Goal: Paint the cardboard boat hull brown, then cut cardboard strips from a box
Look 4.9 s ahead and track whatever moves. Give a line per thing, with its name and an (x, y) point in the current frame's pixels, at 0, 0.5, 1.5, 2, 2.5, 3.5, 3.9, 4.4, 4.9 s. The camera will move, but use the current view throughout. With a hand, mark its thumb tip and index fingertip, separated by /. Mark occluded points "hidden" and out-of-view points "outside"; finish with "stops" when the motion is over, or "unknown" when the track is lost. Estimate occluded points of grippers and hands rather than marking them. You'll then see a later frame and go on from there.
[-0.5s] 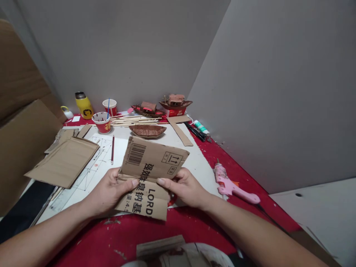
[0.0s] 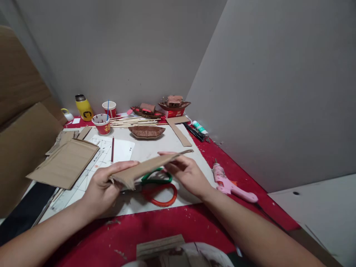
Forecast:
printed brown cardboard piece: (147, 168) (144, 189) (149, 189) (153, 193) (157, 209) (156, 209) (156, 214) (157, 210) (151, 213)
left hand: (130, 177)/(139, 166) (132, 193)/(143, 176) (134, 195)/(149, 178) (133, 197)/(145, 176) (135, 213)/(153, 197) (135, 208)/(153, 191) (149, 222)/(160, 196) (137, 218)/(156, 200) (154, 222)/(162, 194)
right hand: (165, 164)/(162, 161) (171, 191)/(161, 193) (164, 190)/(149, 166) (168, 193)/(150, 175) (172, 209)/(152, 202) (177, 213)/(168, 222) (180, 222)/(173, 226) (175, 207)/(167, 217) (173, 204)/(168, 217)

